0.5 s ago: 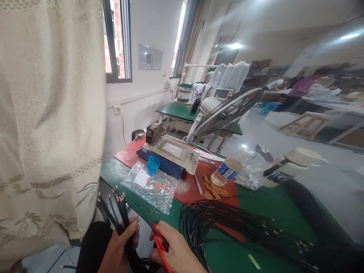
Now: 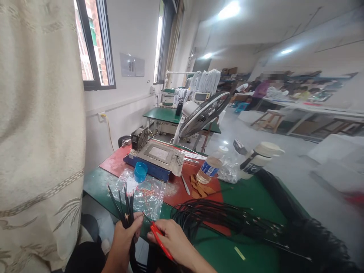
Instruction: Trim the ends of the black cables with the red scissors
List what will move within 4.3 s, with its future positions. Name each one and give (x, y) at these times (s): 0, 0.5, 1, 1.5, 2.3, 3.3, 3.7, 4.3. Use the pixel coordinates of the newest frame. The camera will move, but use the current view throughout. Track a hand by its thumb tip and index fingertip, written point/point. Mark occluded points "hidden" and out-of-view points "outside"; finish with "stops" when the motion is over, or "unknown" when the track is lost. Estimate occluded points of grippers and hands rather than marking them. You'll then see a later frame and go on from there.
red scissors: (158, 237) (160, 223) (151, 219) (151, 227) (150, 234) (148, 232) (146, 231) (147, 235)
bundle of black cables: (129, 226) (130, 225) (126, 230) (127, 233) (125, 237) (124, 237) stops
left hand: (143, 215)/(143, 215) (143, 212)/(143, 211) (140, 226)/(141, 226) (139, 228)/(140, 230) (137, 228)/(137, 242) (135, 226)/(136, 236) (135, 226)/(136, 240) (135, 234)/(132, 246)
right hand: (149, 233)/(164, 240) (148, 217)/(159, 227) (141, 219)/(146, 228) (143, 216)/(145, 234) (140, 221)/(144, 237) (137, 226)/(139, 240) (139, 218)/(140, 240) (134, 225)/(142, 243)

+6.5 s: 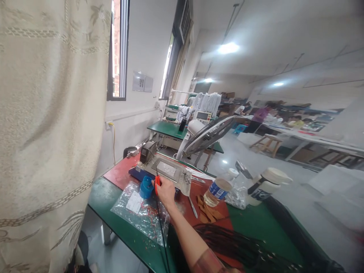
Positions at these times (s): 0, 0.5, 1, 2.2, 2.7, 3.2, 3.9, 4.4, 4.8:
red scissors: (158, 183) (155, 183) (180, 166) (178, 166) (177, 167) stops
single black cable: (162, 234) (161, 230) (181, 218) (179, 212) stops
right hand: (154, 180)/(156, 185) (154, 181)/(154, 184) (175, 164)/(178, 169) (174, 166)/(177, 169) stops

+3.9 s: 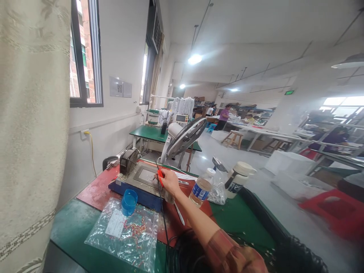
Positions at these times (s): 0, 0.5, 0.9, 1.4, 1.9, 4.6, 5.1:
red scissors: (160, 175) (159, 177) (159, 178) (160, 177) (160, 178) (221, 244) (248, 271)
single black cable: (165, 227) (164, 228) (164, 229) (164, 229) (165, 230) outside outside
left hand: (105, 194)/(117, 192) (107, 162)/(116, 163) (117, 159)/(121, 163) (112, 167)/(124, 170) (121, 174)/(125, 176) unknown
right hand: (157, 175)/(159, 178) (157, 175)/(159, 180) (158, 175)/(159, 180) (158, 176)/(159, 180) (158, 176)/(159, 181) (222, 243)/(218, 243) (234, 260)/(233, 255)

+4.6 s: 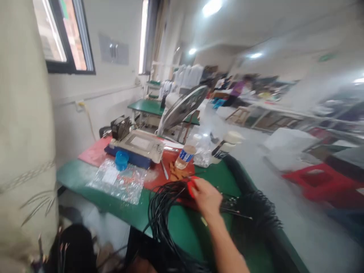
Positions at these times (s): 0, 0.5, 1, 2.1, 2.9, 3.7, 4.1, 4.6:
red scissors: (191, 187) (208, 203) hidden (166, 241) (114, 226) (126, 241) (132, 227) (136, 201)
bundle of black cables: hidden outside (78, 257) (62, 265) (83, 245) (92, 237) (97, 222) (108, 208)
single black cable: (150, 221) (172, 232) hidden hidden hidden hidden hidden hidden
right hand: (191, 186)/(189, 187) (200, 198)/(201, 195) unknown

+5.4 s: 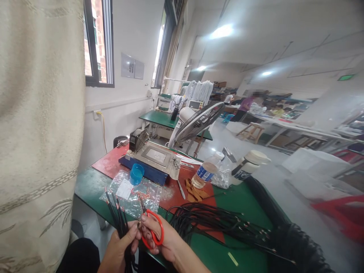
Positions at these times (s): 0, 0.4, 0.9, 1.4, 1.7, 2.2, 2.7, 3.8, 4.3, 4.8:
red scissors: (150, 224) (149, 228) (148, 230) (146, 234) (151, 232) (153, 233) (152, 232) (151, 238) (155, 232) (129, 253)
bundle of black cables: (123, 231) (124, 233) (122, 235) (123, 233) (124, 235) (124, 234) (124, 233) (123, 238) (124, 239) (114, 234)
left hand: (138, 224)/(138, 237) (136, 224)/(136, 241) (136, 227)/(136, 245) (136, 225)/(137, 227) (138, 227)/(139, 225) (138, 229)/(139, 225) (137, 230)/(139, 226) (137, 232)/(137, 227) (137, 233)/(139, 229) (127, 229)/(130, 227)
right hand: (142, 214)/(143, 230) (142, 215)/(142, 236) (141, 215)/(142, 238) (133, 234)/(144, 240) (141, 224)/(141, 238) (144, 223)/(144, 236) (142, 224)/(141, 237) (143, 224)/(139, 238) (142, 224)/(147, 232) (130, 254)/(127, 249)

